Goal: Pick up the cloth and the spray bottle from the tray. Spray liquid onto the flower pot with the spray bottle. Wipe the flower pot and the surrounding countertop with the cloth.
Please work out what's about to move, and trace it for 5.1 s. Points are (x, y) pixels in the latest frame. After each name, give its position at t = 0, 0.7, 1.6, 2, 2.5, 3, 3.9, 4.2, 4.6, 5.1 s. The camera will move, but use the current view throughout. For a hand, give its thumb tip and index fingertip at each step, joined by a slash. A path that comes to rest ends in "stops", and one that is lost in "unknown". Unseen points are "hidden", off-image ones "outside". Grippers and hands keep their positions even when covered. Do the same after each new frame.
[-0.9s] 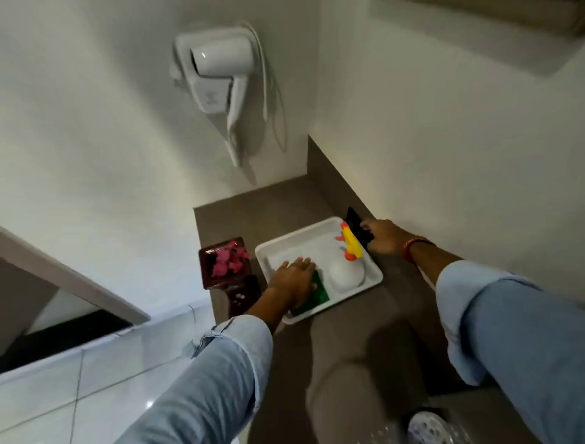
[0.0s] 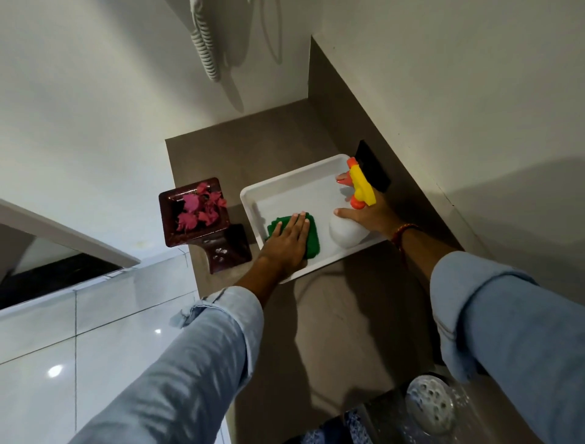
green cloth: (295, 236) (263, 253) (150, 328) (129, 300) (144, 214) (226, 238) (231, 257) (205, 255) (215, 276) (232, 249)
white spray bottle with yellow nozzle: (353, 212) (334, 229) (276, 350) (283, 315) (327, 202) stops
left hand: (308, 254)/(306, 219) (271, 278)/(266, 238) (162, 370)/(148, 319) (149, 338)/(123, 288) (151, 250)/(124, 196) (227, 272)/(218, 224) (185, 239)/(176, 189) stops
right hand: (336, 213)/(346, 174) (317, 204)/(313, 159) (246, 310)/(241, 304) (260, 269)/(255, 260) (317, 177)/(330, 154) (267, 216)/(239, 233) (223, 262)/(241, 242) (185, 263)/(214, 244) (203, 292)/(229, 271) (204, 251)/(234, 250)

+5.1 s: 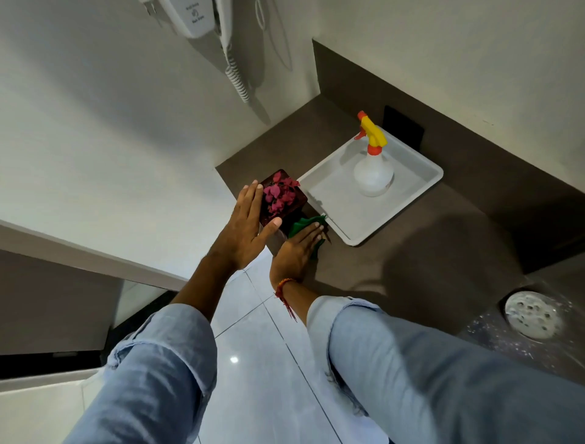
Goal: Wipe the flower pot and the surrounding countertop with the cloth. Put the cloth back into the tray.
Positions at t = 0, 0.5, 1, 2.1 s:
green cloth: (307, 227) (289, 247) (309, 234) (356, 195)
left hand: (280, 217)/(260, 186) (280, 217)/(259, 186) (280, 217)/(259, 185) (349, 203)/(342, 193)
right hand: (286, 235)/(308, 228) (283, 262)/(290, 256) (301, 247)/(314, 231) (377, 175)/(370, 187)

